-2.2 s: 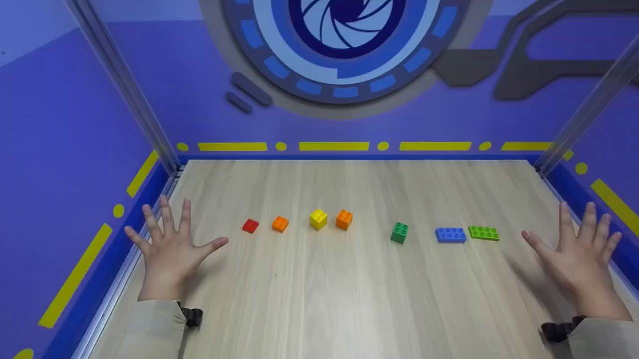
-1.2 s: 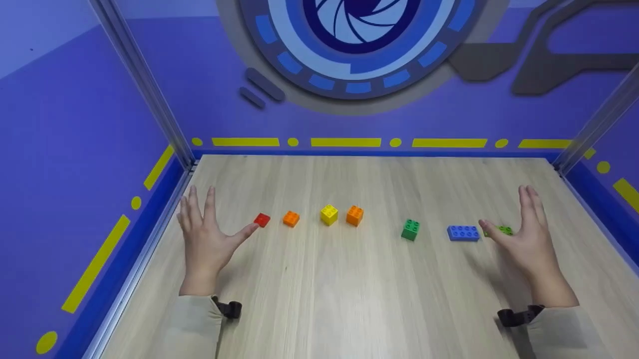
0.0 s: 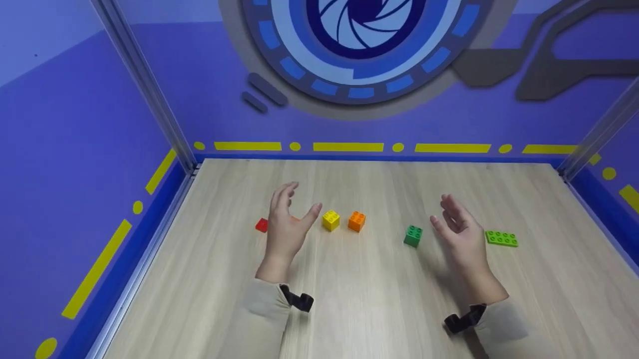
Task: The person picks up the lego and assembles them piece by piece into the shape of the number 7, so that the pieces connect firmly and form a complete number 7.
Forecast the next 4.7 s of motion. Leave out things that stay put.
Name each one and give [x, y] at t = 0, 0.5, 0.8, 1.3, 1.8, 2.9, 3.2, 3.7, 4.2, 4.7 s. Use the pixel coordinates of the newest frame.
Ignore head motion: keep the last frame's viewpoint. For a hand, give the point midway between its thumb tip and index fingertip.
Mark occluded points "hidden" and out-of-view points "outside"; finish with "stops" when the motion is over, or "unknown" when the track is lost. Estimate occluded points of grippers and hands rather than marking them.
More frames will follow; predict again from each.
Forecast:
yellow square brick: [330, 220] [330, 220] [330, 220] [330, 220] [332, 221] [346, 233] [360, 241] [371, 249] [374, 253] [378, 259]
dark green square brick: [412, 235] [412, 235] [412, 235] [412, 235] [412, 236] [386, 254] [377, 264] [375, 268] [375, 270] [375, 275]
left hand: [313, 198] [330, 213] [333, 216] [331, 220] [333, 224] [346, 233] [359, 241] [370, 250] [373, 255] [378, 262]
right hand: [442, 209] [433, 218] [426, 223] [418, 231] [417, 236] [391, 254] [381, 263] stops

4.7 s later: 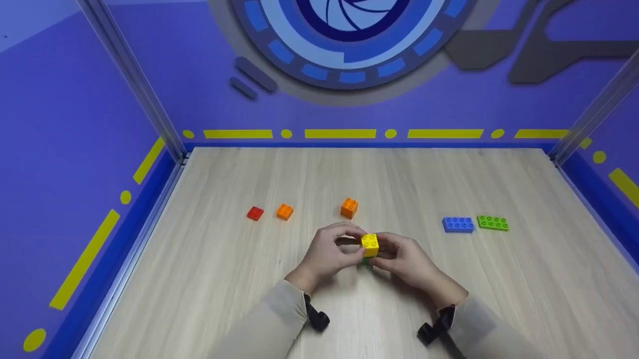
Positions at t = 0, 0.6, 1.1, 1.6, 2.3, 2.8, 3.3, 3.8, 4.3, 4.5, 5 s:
tall orange square brick: [348, 207] [348, 207] [348, 207] [348, 207] [348, 207] [348, 207] [348, 207] [351, 209] [355, 211] [357, 212] [366, 220]
left hand: [370, 247] [373, 249] [372, 246] [373, 248] [372, 244] [350, 209] [349, 205] [352, 210] [356, 213] [358, 214] [366, 222]

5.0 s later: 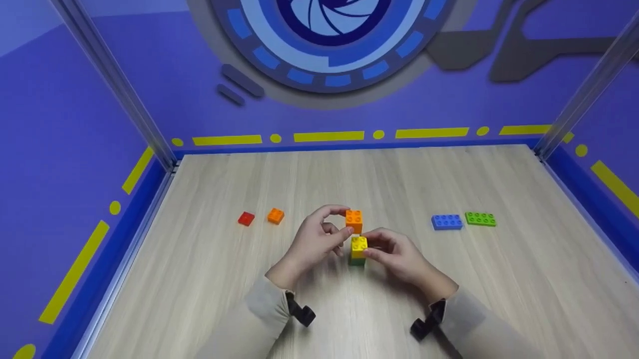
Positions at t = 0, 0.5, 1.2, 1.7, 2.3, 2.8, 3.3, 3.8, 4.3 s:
tall orange square brick: [353, 221] [359, 232] [361, 237] stops
left hand: [355, 223] [360, 235] [363, 239] stops

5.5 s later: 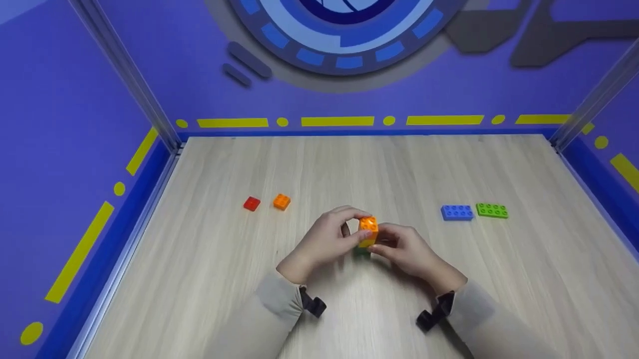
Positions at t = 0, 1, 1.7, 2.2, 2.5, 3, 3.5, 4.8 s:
lime green long plate: [492, 210] [492, 210] [492, 210] [492, 209] [494, 208] [491, 199] [459, 200] [385, 219]
right hand: [369, 244] [471, 220] [510, 212] [504, 214] [505, 217] [502, 208] [471, 209] [398, 226]

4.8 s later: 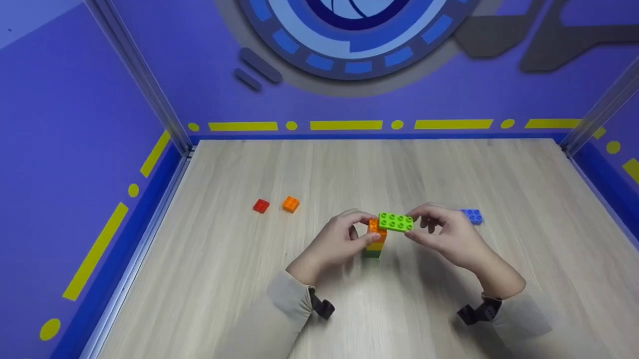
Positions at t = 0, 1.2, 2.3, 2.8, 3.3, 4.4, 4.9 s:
lime green long plate: [395, 222] [372, 223] stops
left hand: [383, 233] [382, 235] [381, 238] [381, 238] [382, 237] [323, 208] [262, 200]
right hand: [407, 230] [385, 230] [383, 232] [380, 228] stops

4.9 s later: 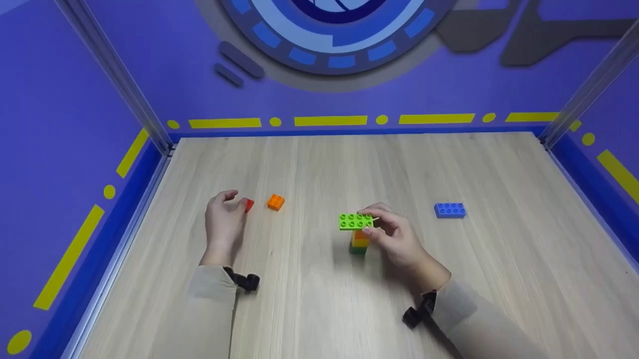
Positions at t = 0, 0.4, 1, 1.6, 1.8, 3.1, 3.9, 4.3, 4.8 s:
small red square plate: [248, 204] [246, 204] [241, 201] [244, 199] [243, 200] [265, 192] [303, 205] [314, 209] [327, 218]
left hand: [246, 198] [250, 207] [247, 205] [252, 205] [252, 205] [274, 199] [309, 210] [322, 215] [336, 224]

